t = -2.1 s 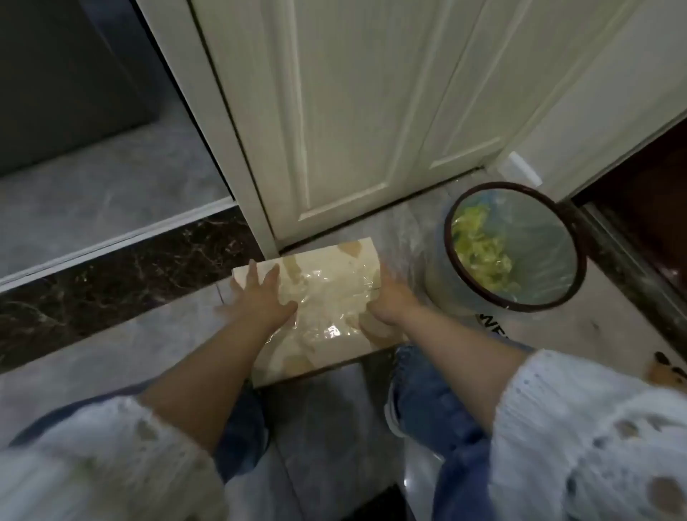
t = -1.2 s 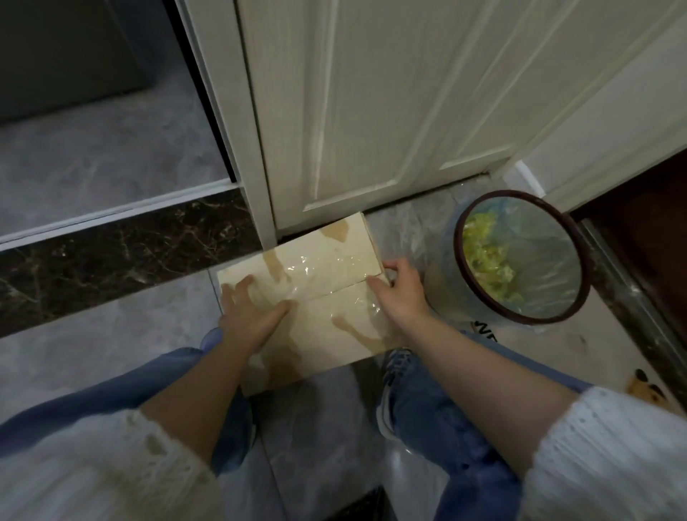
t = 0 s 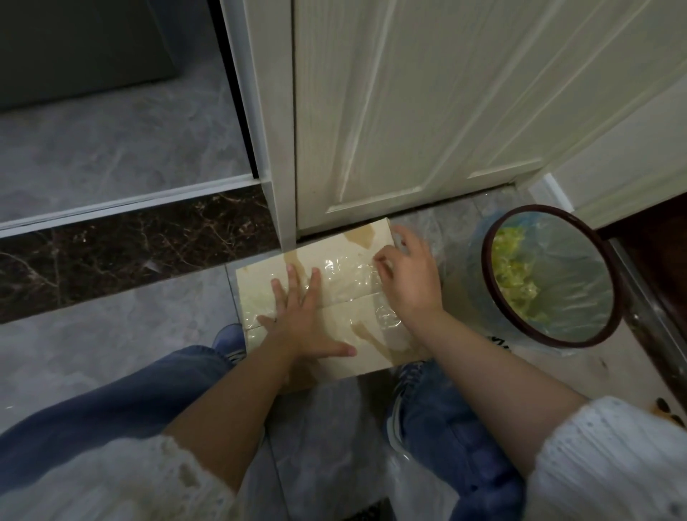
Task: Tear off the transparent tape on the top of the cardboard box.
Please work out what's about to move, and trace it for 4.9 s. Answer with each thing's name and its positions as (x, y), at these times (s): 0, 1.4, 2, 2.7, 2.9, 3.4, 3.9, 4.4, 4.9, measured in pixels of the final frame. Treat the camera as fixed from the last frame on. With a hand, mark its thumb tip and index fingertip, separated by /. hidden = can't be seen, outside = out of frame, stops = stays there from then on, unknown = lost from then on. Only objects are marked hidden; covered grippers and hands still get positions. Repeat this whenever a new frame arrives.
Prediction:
small piece of transparent tape: (380, 275) (380, 275) (380, 275) (380, 275) (380, 275) (397, 281) (406, 282) (414, 281) (410, 265)
left hand: (354, 352)/(315, 264) (355, 351)/(336, 271) (354, 351)/(335, 272) stops
right hand: (381, 264)/(381, 264) (401, 277)/(393, 244) (399, 267)/(400, 269) (405, 289)/(387, 250) (404, 283)/(397, 263) (399, 280)/(400, 284) (411, 276)/(412, 282) (425, 266)/(427, 273) (410, 256)/(407, 249)

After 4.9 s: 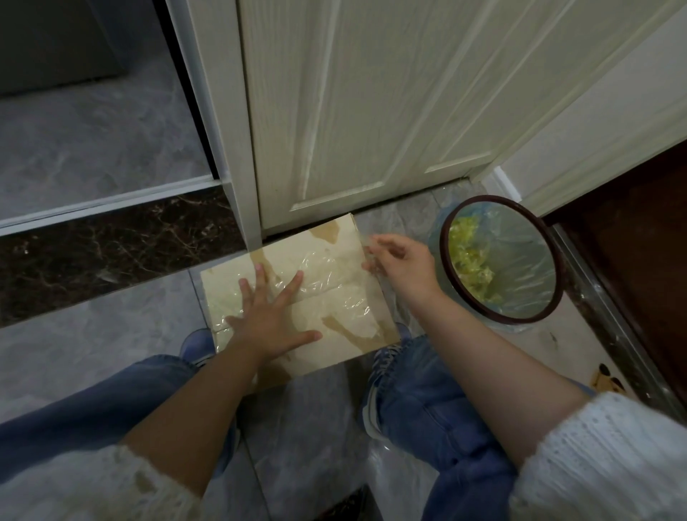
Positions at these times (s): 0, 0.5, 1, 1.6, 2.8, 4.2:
small piece of transparent tape: (369, 255) (368, 248) (390, 236) (393, 228) (375, 239) (359, 239)
right hand: (372, 248)/(369, 241) (372, 249)/(375, 244) (393, 242)/(392, 232) (395, 226)/(392, 224) (376, 227)/(378, 227) (362, 244)/(354, 224)

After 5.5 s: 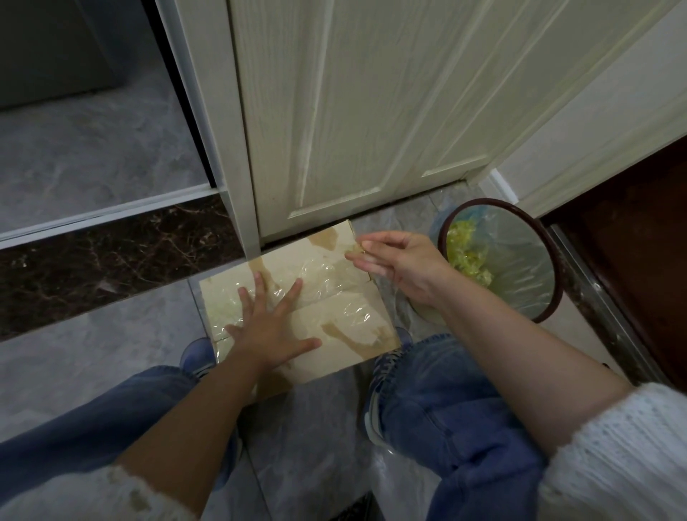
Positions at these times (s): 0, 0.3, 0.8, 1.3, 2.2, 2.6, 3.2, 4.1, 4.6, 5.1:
small piece of transparent tape: (357, 250) (365, 248) (370, 265) (375, 269) (373, 264) (384, 252) (512, 275) (491, 268) (491, 265) hidden
right hand: (363, 249)/(359, 243) (367, 242)/(365, 234) (368, 265)/(371, 254) (378, 256)/(373, 258) (376, 269)/(373, 261) (385, 253)/(387, 251) (506, 266)/(525, 265) (491, 262)/(504, 260) (489, 261)/(504, 257) (502, 260)/(498, 249)

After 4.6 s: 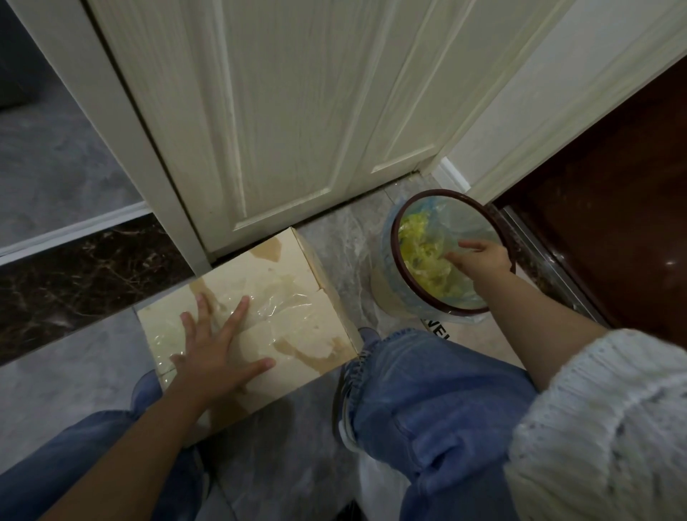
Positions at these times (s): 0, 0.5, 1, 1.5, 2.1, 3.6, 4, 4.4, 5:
left hand: (272, 364)/(242, 296) (273, 363)/(243, 296) (275, 361)/(222, 294) (274, 362)/(223, 295) (275, 360)/(246, 297) (276, 361)/(249, 297) (268, 366)/(240, 300) stops
right hand: (442, 252)/(456, 247) (454, 250)/(450, 239) (302, 287)/(288, 249) (299, 290)/(289, 276) (295, 274)/(296, 275) (317, 296)/(316, 301) (296, 305)/(304, 309) (295, 326)/(301, 308) (292, 317)/(292, 315)

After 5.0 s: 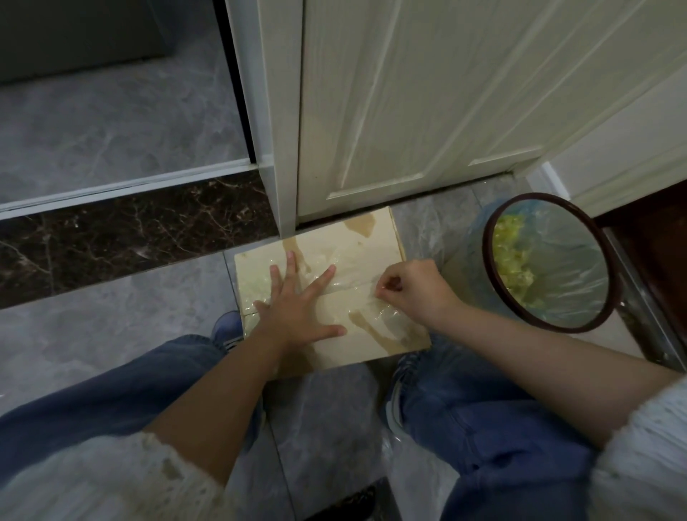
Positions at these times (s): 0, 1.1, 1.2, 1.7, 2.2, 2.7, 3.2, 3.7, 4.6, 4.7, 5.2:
small piece of transparent tape: (379, 298) (404, 239) (409, 236) (518, 208) (552, 265) hidden hidden hidden hidden hidden hidden
left hand: (344, 332)/(331, 265) (346, 330)/(334, 265) (345, 331)/(332, 265) (341, 332)/(329, 266) (340, 333)/(327, 266) (343, 333)/(329, 266) (340, 331)/(314, 257) (340, 334)/(305, 257) stops
right hand: (378, 291)/(377, 289) (395, 234)/(397, 229) (405, 226)/(400, 228) (527, 211)/(512, 199) (548, 258)/(566, 260) (566, 258)/(563, 251) (369, 269)/(371, 214) (344, 268)/(341, 223) (344, 274)/(333, 261) (348, 276)/(337, 265) (377, 287)/(368, 281)

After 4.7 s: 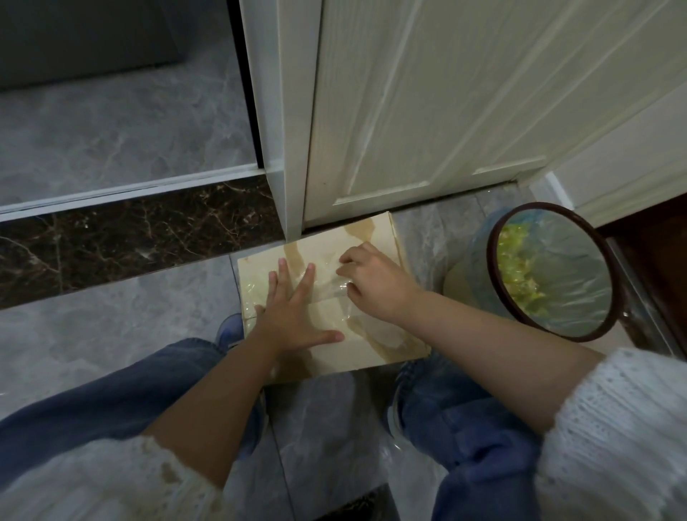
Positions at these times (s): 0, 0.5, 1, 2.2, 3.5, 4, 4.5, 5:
wide strip of transparent tape: (333, 287) (333, 287) (341, 288) (340, 295) (337, 296) (333, 295) (339, 299) (345, 296)
left hand: (342, 337)/(311, 262) (341, 335)/(312, 262) (348, 334)/(316, 262) (320, 324)/(287, 275) (322, 302)/(288, 263) (323, 302)/(296, 261) (322, 300)/(300, 256) (336, 302)/(345, 255)
right hand: (354, 281)/(343, 270) (382, 292)/(373, 286) (364, 277)/(364, 279) (382, 267)/(381, 271) (376, 271)/(378, 270) (368, 261)/(373, 259) (371, 281)/(369, 278) (360, 264)/(365, 263)

